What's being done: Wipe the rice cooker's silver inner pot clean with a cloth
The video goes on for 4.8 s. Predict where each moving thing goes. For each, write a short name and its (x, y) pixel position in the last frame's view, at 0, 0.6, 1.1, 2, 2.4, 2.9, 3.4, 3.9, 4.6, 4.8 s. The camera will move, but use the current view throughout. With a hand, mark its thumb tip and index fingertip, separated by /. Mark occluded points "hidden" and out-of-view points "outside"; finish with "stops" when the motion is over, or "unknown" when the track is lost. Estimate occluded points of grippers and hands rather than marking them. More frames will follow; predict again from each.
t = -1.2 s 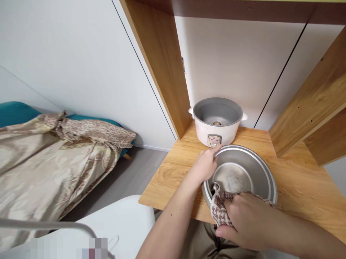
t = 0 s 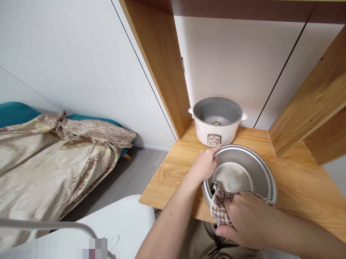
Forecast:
right hand: (214, 233)/(227, 219) (214, 232)/(226, 218) (214, 233)/(228, 216) (214, 237)/(230, 216) (217, 238)/(227, 221) (216, 238)/(228, 221) (216, 239)/(228, 221) (216, 240)/(227, 221) (220, 243)/(230, 223) (218, 242)/(234, 223)

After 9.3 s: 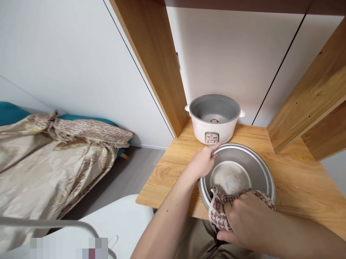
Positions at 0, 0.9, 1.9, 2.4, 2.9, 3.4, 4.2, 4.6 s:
right hand: (216, 241)/(232, 224) (217, 244)/(230, 222) (217, 249)/(227, 222) (217, 248)/(230, 224) (216, 247)/(232, 224) (224, 238)/(230, 225) (223, 234)/(230, 225) (221, 235)/(230, 225)

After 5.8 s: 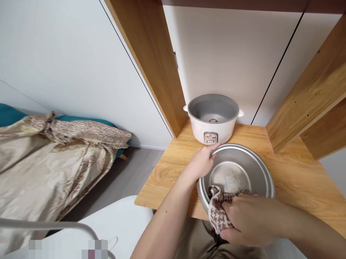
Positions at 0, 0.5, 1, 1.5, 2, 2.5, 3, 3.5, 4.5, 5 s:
right hand: (220, 233)/(229, 224) (220, 237)/(230, 225) (220, 239)/(232, 225) (218, 241)/(232, 225) (219, 240)/(231, 226) (219, 238)/(230, 224) (220, 235)/(230, 226) (220, 236)/(230, 224) (217, 240)/(234, 225) (218, 242)/(232, 225)

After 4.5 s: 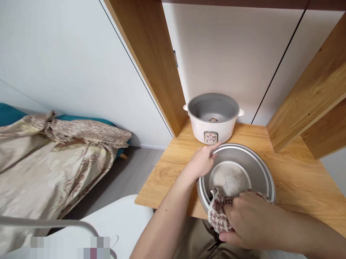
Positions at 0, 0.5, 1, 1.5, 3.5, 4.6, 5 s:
left hand: (215, 154)/(222, 142) (215, 154)/(221, 142) (214, 154)/(222, 142) (215, 154)/(222, 142) (211, 156)/(215, 149) (211, 156)/(216, 147) (211, 156)/(216, 146)
right hand: (217, 239)/(234, 225) (218, 241)/(232, 225) (221, 238)/(231, 225) (220, 237)/(230, 227) (217, 229)/(226, 222) (219, 233)/(232, 222) (221, 232)/(225, 225)

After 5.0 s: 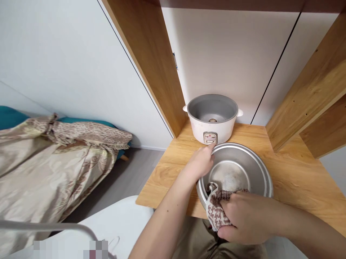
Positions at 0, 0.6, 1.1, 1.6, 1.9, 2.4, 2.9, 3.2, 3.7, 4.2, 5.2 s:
right hand: (220, 231)/(225, 224) (217, 234)/(226, 222) (217, 232)/(225, 224) (215, 233)/(225, 222) (214, 240)/(228, 224) (215, 235)/(225, 223) (215, 236)/(223, 222) (214, 240)/(228, 222) (214, 243)/(229, 223) (214, 242)/(231, 225) (215, 235)/(227, 224)

